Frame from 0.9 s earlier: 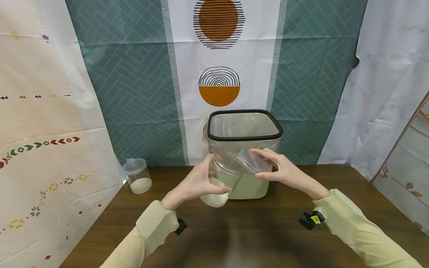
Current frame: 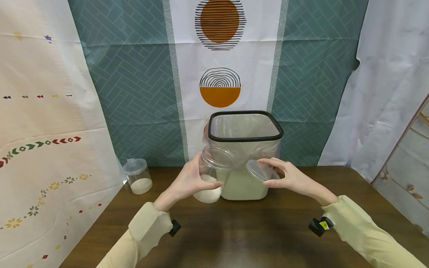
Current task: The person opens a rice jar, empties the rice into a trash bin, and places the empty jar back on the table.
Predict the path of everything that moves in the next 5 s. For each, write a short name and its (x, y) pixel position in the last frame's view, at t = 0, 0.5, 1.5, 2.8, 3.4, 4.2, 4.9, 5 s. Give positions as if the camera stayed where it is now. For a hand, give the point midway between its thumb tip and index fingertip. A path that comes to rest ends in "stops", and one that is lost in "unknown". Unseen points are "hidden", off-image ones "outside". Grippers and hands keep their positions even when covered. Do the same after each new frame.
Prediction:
clear plastic rice jar: (212, 174) (207, 168) (200, 159) (195, 154) (194, 147) stops
round clear plastic lid: (262, 172) (263, 181) (263, 195) (266, 209) (265, 213) stops
left hand: (214, 170) (207, 164) (201, 154) (195, 147) (193, 142) (193, 139) stops
right hand: (260, 172) (261, 181) (262, 195) (264, 208) (263, 214) stops

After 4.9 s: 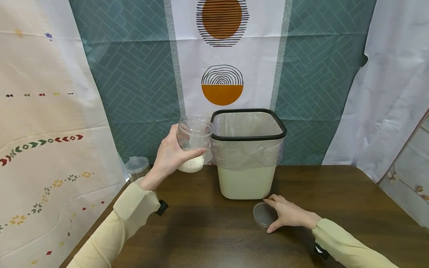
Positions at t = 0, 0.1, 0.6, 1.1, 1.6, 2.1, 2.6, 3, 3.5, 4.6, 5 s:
clear plastic rice jar: (193, 144) (193, 144) (191, 144) (191, 143) (189, 143) (189, 143) (189, 142) (189, 139) stops
left hand: (192, 138) (192, 137) (190, 138) (190, 138) (188, 138) (188, 138) (188, 136) (188, 133) stops
right hand: (263, 215) (264, 215) (269, 209) (275, 194) (279, 181) (284, 167) (290, 155) (290, 148) (292, 140) (288, 129) (284, 123)

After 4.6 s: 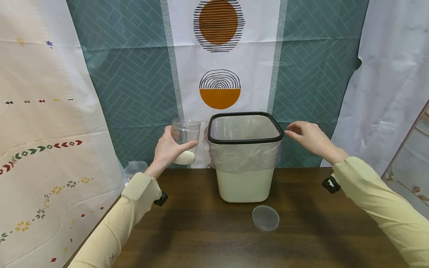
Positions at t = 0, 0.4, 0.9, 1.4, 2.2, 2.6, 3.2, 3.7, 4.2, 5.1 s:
clear plastic rice jar: (185, 141) (185, 141) (184, 140) (184, 134) (188, 128) (194, 124) (196, 121) (201, 118) (203, 116) (206, 115)
left hand: (183, 136) (183, 136) (183, 135) (184, 130) (187, 123) (193, 121) (197, 118) (201, 116) (204, 113) (208, 113)
right hand: (285, 131) (280, 125) (273, 123) (268, 124) (269, 126) (270, 123) stops

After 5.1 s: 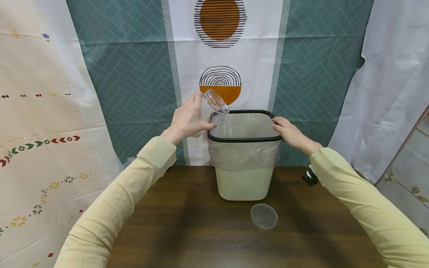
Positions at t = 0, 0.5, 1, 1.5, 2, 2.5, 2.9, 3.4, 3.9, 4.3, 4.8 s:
clear plastic rice jar: (206, 112) (206, 112) (205, 113) (203, 113) (202, 112) (203, 112) (204, 111) (206, 110) (211, 109) (217, 111) (223, 115)
left hand: (207, 111) (209, 112) (208, 115) (207, 113) (207, 115) (207, 112) (208, 111) (209, 107) (214, 106) (222, 109) (231, 118)

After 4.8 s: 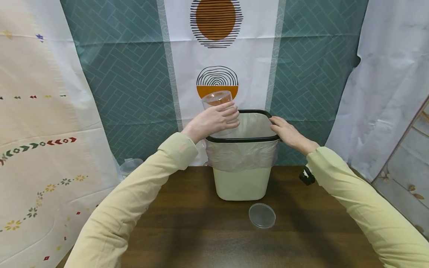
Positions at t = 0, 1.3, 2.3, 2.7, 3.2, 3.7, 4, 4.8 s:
clear plastic rice jar: (220, 115) (219, 112) (220, 110) (219, 112) (220, 111) (220, 109) (218, 107) (208, 105)
left hand: (228, 118) (229, 115) (227, 115) (227, 116) (226, 114) (230, 112) (227, 109) (208, 101)

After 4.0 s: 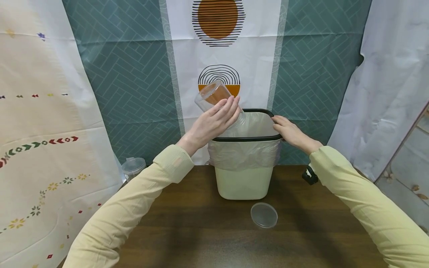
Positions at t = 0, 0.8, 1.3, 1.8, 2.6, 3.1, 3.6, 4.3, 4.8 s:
clear plastic rice jar: (221, 106) (211, 104) (207, 97) (203, 102) (218, 107) (222, 107) (218, 111) stops
left hand: (230, 108) (210, 100) (205, 101) (203, 101) (219, 102) (228, 106) (225, 112) (226, 109) (224, 107)

